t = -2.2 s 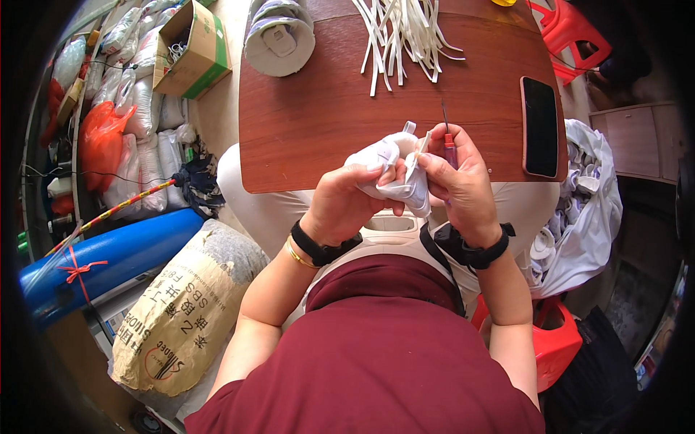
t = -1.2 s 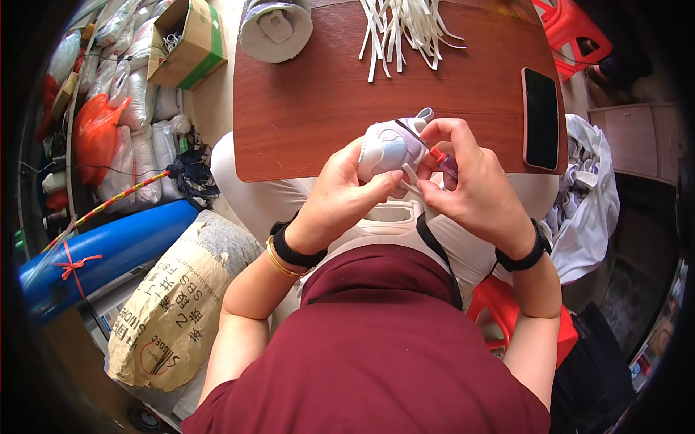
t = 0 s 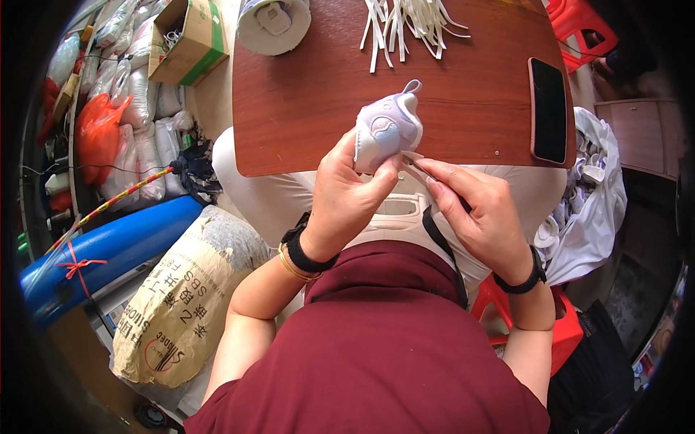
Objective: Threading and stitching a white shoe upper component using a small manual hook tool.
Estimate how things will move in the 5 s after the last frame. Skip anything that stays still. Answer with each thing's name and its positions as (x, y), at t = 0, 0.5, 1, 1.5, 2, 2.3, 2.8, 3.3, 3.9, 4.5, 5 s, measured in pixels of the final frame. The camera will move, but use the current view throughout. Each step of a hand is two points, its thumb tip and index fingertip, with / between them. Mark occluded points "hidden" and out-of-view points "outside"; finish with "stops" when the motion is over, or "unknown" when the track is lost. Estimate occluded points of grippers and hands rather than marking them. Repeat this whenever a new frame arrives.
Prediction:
white and lavender shoe upper: (388, 130) (389, 132) (388, 127) (375, 118) (358, 110) (354, 109) (351, 114) (362, 117) (404, 139) (409, 136) (407, 142)
red-handled hook tool: (434, 177) (435, 178) (420, 163) (404, 149) (382, 137) (374, 133) (383, 138) (391, 143) (448, 121) (487, 121) (453, 124)
left hand: (396, 161)/(396, 129) (396, 162)/(397, 136) (397, 152)/(396, 138) (378, 138)/(384, 116) (361, 130)/(360, 110) (359, 129)/(356, 106) (356, 131)/(353, 109) (363, 131)/(368, 120) (396, 140)/(407, 129) (398, 139)/(404, 126) (404, 142)/(413, 127)
right hand: (436, 187)/(423, 159) (438, 188)/(424, 155) (425, 177)/(418, 150) (410, 154)/(410, 150) (391, 143)/(388, 157) (380, 143)/(379, 138) (376, 156)/(379, 157) (400, 157)/(405, 151) (428, 144)/(436, 125) (454, 129)/(462, 114) (427, 147)/(441, 117)

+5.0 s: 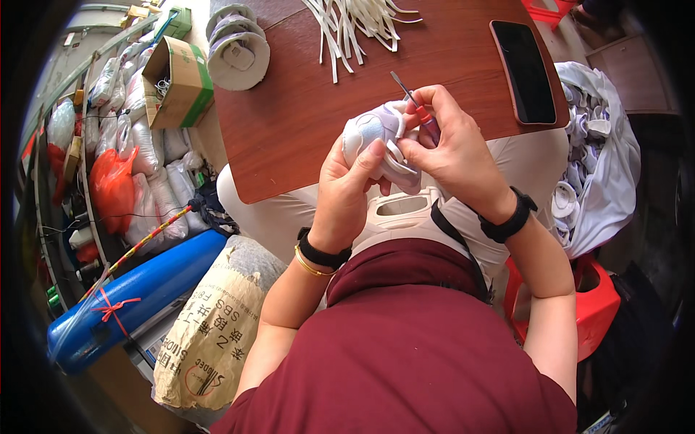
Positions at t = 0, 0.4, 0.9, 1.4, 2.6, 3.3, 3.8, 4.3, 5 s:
white and lavender shoe upper: (380, 141) (381, 141) (379, 145) (381, 145) (358, 132) (342, 127) (357, 144) (362, 152) (366, 158)
red-handled hook tool: (422, 112) (424, 105) (432, 134) (429, 147) (437, 128) (379, 140) (395, 140) (393, 156) (403, 152)
left hand: (374, 141)/(384, 125) (374, 140)/(375, 121) (372, 139)/(382, 127) (375, 125)/(380, 116) (345, 152)/(342, 137) (329, 140)/(340, 128) (352, 159)/(359, 137) (358, 175)/(362, 145) (366, 177)/(368, 149)
right hand: (402, 140)/(410, 107) (408, 128)/(416, 96) (416, 154)/(423, 134) (414, 167)/(419, 163) (414, 136)/(413, 126) (376, 150)/(360, 139) (390, 156)/(374, 139) (382, 171)/(380, 155) (399, 173)/(402, 163)

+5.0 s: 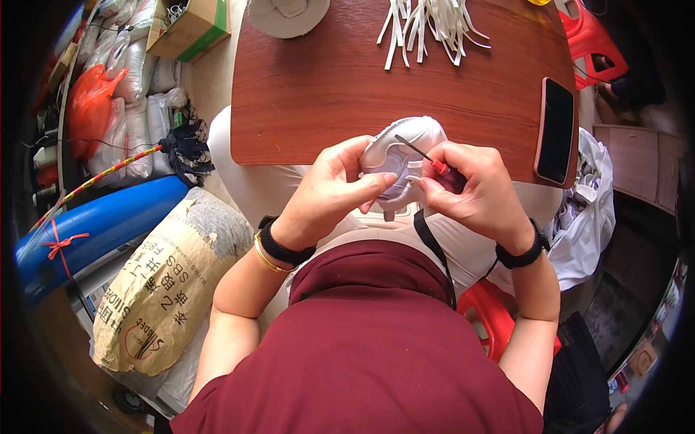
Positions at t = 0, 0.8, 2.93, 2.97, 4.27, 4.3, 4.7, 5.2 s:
white and lavender shoe upper: (399, 158) (402, 159) (409, 142) (409, 141) (423, 179) (429, 181) (417, 171) (413, 172)
red-handled hook tool: (437, 165) (429, 168) hidden hidden (471, 143) (466, 148) (447, 165) (439, 168)
left hand: (396, 178)/(401, 149) (404, 185)/(404, 161) (388, 158)/(391, 152) (388, 156)/(390, 151) (386, 193)/(410, 195) stops
right hand: (426, 183)/(432, 175) (425, 188)/(432, 180) (425, 194)/(428, 174) (423, 191)/(428, 172) (467, 162)/(469, 142) (452, 164)/(454, 142) (428, 181)/(430, 170) (427, 179)/(431, 169)

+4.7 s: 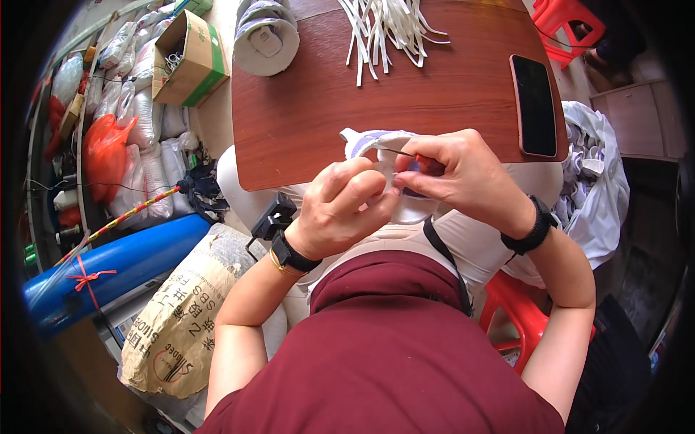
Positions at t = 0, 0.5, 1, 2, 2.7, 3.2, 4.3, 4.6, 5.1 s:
white and lavender shoe upper: (395, 171) (395, 174) (394, 175) (386, 151) (396, 146) (383, 144) (390, 156) (389, 154) (384, 158)
red-handled hook tool: (421, 161) (419, 165) (428, 157) (413, 155) (426, 151) (417, 146) (405, 163) stops
left hand: (378, 198)/(395, 193) (380, 200)/(397, 195) (379, 200)/(394, 197) (380, 158)/(368, 124) (388, 156)/(385, 139) (374, 149)/(371, 134) (379, 165)/(378, 145) (379, 165)/(376, 145) (377, 157)/(372, 144)
right hand: (405, 179)/(407, 168) (408, 178)/(412, 168) (410, 170)/(409, 161) (402, 160)/(391, 141) (404, 152)/(404, 143) (407, 154)/(411, 134) (395, 168)/(397, 156) (394, 165)/(397, 155) (400, 168)/(402, 153)

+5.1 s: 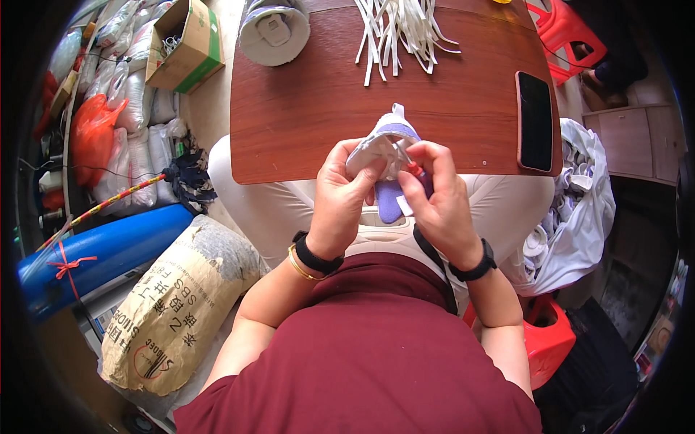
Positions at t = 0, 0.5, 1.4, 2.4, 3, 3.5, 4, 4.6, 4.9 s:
white and lavender shoe upper: (388, 161) (393, 156) (383, 157) (384, 156) (402, 149) (403, 145) (407, 143) stops
red-handled hook tool: (414, 168) (426, 181) hidden hidden (440, 143) (441, 130) (445, 130) (436, 142) (438, 139)
left hand: (381, 159)/(376, 145) (381, 163)/(376, 144) (376, 149)/(375, 141) (364, 143)/(374, 144) (367, 160)/(353, 126) (399, 169)/(388, 145) (404, 167)/(400, 145) (405, 159)/(396, 142) (402, 150)/(404, 147)
right hand: (404, 172)/(406, 157) (425, 189)/(422, 175) (404, 177)/(407, 163) (417, 187)/(415, 173) (426, 160)/(441, 135) (425, 145)/(435, 129) (430, 142)/(433, 125) (425, 146)/(426, 130) (418, 148)/(422, 126)

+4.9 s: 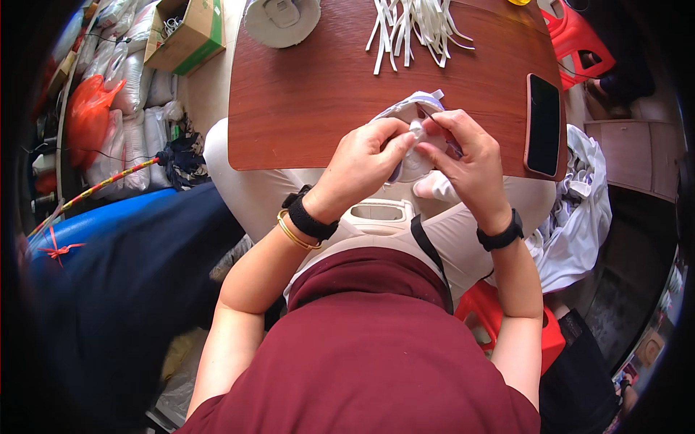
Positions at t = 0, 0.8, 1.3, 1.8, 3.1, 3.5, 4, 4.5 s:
white and lavender shoe upper: (413, 132) (413, 132) (413, 131) (410, 135) (414, 157) (404, 158) (396, 159) (392, 179)
red-handled hook tool: (447, 135) (443, 123) (448, 118) (444, 124) (439, 182) (463, 156) (459, 142) (429, 156)
left hand: (408, 143)/(410, 140) (414, 141)/(410, 143) (417, 137)/(405, 142) (414, 134)/(399, 142) (399, 140)/(409, 142) (378, 171)/(372, 126) (373, 158)/(385, 147) (378, 166)/(384, 165)
right hand: (426, 142)/(432, 120) (431, 127)/(439, 111) (430, 125)/(443, 106) (429, 132)/(439, 108) (433, 178)/(436, 168) (444, 173)/(442, 159) (436, 156)/(439, 133) (408, 182)/(415, 179)

